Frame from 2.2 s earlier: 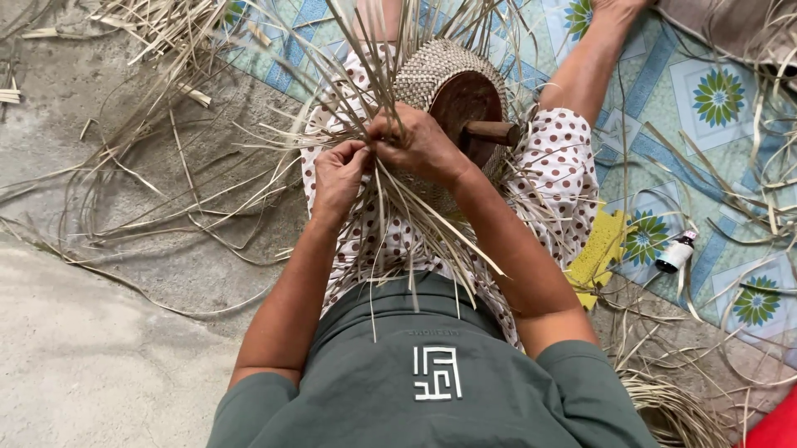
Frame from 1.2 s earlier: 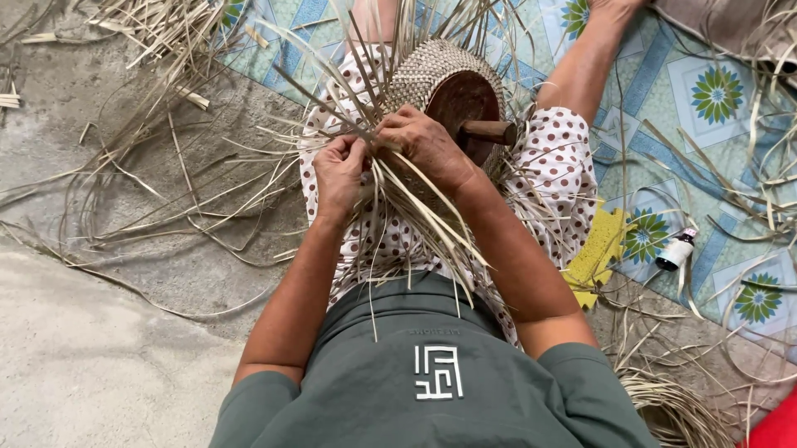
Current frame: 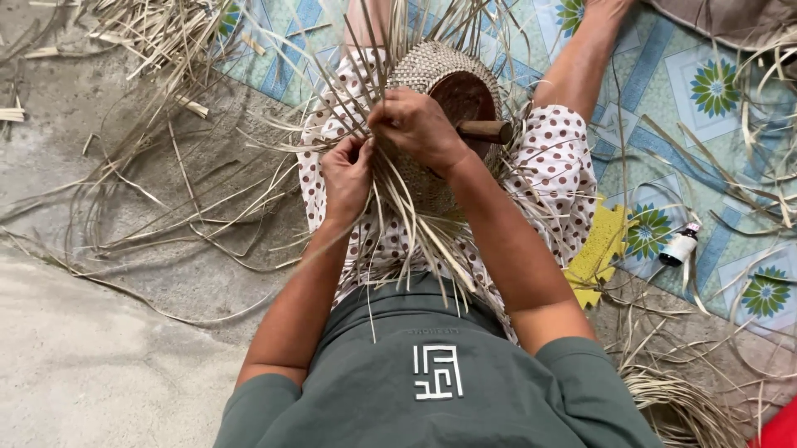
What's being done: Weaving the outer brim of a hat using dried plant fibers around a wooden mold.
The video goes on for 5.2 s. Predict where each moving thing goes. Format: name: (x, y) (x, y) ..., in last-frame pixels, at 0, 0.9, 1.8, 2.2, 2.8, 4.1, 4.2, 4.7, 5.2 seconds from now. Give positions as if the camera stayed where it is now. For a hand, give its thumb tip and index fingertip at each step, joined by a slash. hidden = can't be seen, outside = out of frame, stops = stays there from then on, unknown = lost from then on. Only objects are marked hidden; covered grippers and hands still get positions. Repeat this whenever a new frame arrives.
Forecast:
left hand: (378, 140)/(382, 148) (384, 140)/(387, 150) (387, 150)/(379, 139) (392, 154)/(384, 137) (391, 152)/(385, 142) (381, 156)/(376, 153) (383, 158)/(379, 155) (380, 148)/(373, 146) (378, 153)/(372, 144)
right hand: (373, 126)/(376, 125) (373, 125)/(373, 127) (407, 209)/(403, 204) (386, 119)/(376, 115) (359, 104)/(372, 112) (475, 116)/(472, 125) (476, 118)/(477, 122) (461, 146)/(459, 163) (374, 143)/(370, 139)

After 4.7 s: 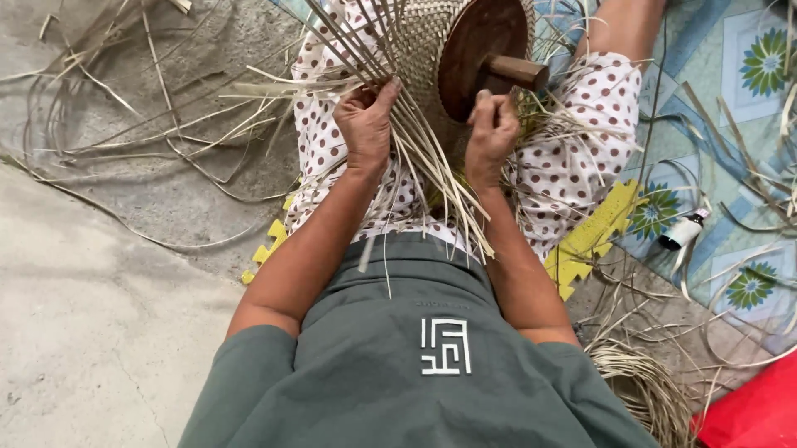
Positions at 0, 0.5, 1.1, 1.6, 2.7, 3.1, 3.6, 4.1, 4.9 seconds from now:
partly woven straw hat on wooden mold: (461, 60) (456, 48) (456, 65) (449, 49) (453, 45) (462, 44) (459, 49) stops
left hand: (394, 86)/(385, 82) (391, 92)/(386, 78) (386, 96)/(380, 97) (370, 100)/(375, 97) (374, 97)/(378, 92) (372, 96)/(377, 101) (378, 94)/(381, 89) (388, 93)/(391, 106) (391, 88)/(386, 110)
right hand: (486, 97)/(481, 117) (388, 78)/(384, 73) (317, 183)/(326, 187) (389, 91)/(381, 82) (369, 91)/(381, 98) (372, 93)/(391, 99) (381, 79)/(375, 78) (370, 67)/(383, 74) (369, 45)/(368, 49)

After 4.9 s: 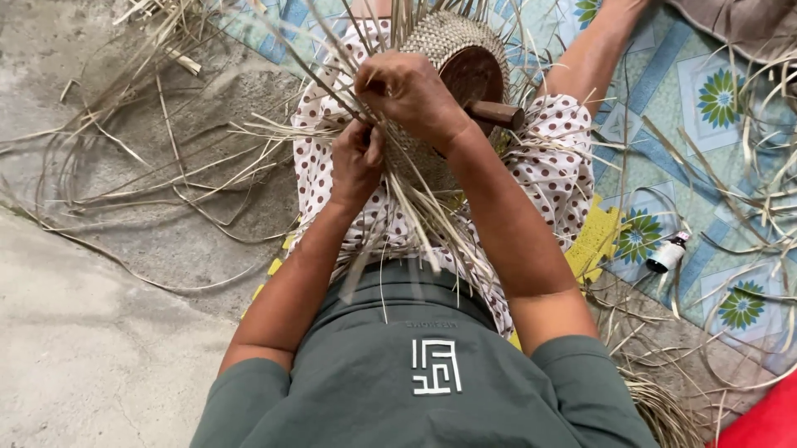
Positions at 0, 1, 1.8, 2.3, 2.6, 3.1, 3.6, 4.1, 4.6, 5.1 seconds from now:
left hand: (382, 125)/(379, 145) (379, 118)/(378, 110) (375, 129)/(360, 120) (381, 124)/(380, 116) (377, 114)/(372, 115) (367, 134)/(367, 131) (361, 137)/(368, 137) (363, 134)/(368, 134) (366, 132)/(370, 129) (374, 131)/(371, 121)
right hand: (361, 88)/(361, 92) (380, 108)/(379, 103) (408, 160)/(397, 157) (391, 117)/(383, 110) (347, 166)/(347, 169) (404, 144)/(392, 136) (373, 136)/(366, 135) (362, 122)/(363, 126) (370, 138)/(371, 137) (365, 115)/(361, 108)

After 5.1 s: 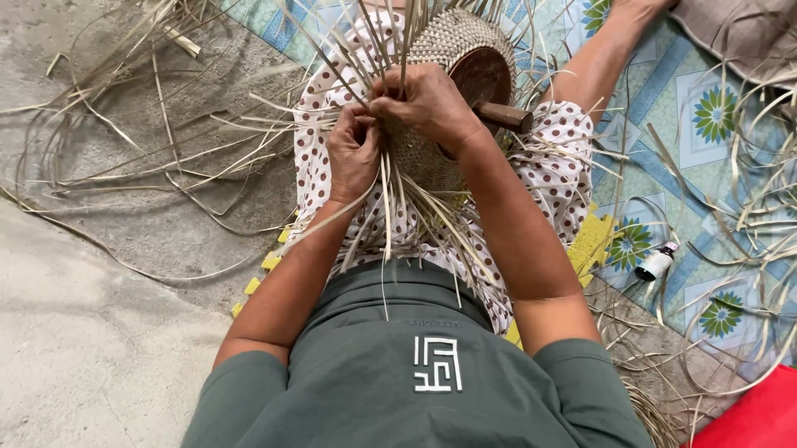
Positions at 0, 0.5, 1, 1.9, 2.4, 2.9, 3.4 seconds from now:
partly woven straw hat on wooden mold: (455, 90) (456, 90) (456, 92) (459, 95) (451, 92) (433, 96) (432, 94)
left hand: (383, 124)/(381, 114) (382, 123)/(383, 131) (388, 118)/(391, 128) (397, 116)/(396, 120) (386, 106)/(392, 112) (378, 106)/(378, 115) (394, 123)/(381, 109)
right hand: (375, 107)/(371, 99) (375, 95)/(381, 101) (392, 114)/(401, 122) (384, 78)/(380, 75) (398, 115)/(395, 109) (395, 200)/(397, 213) (418, 183)/(408, 194)

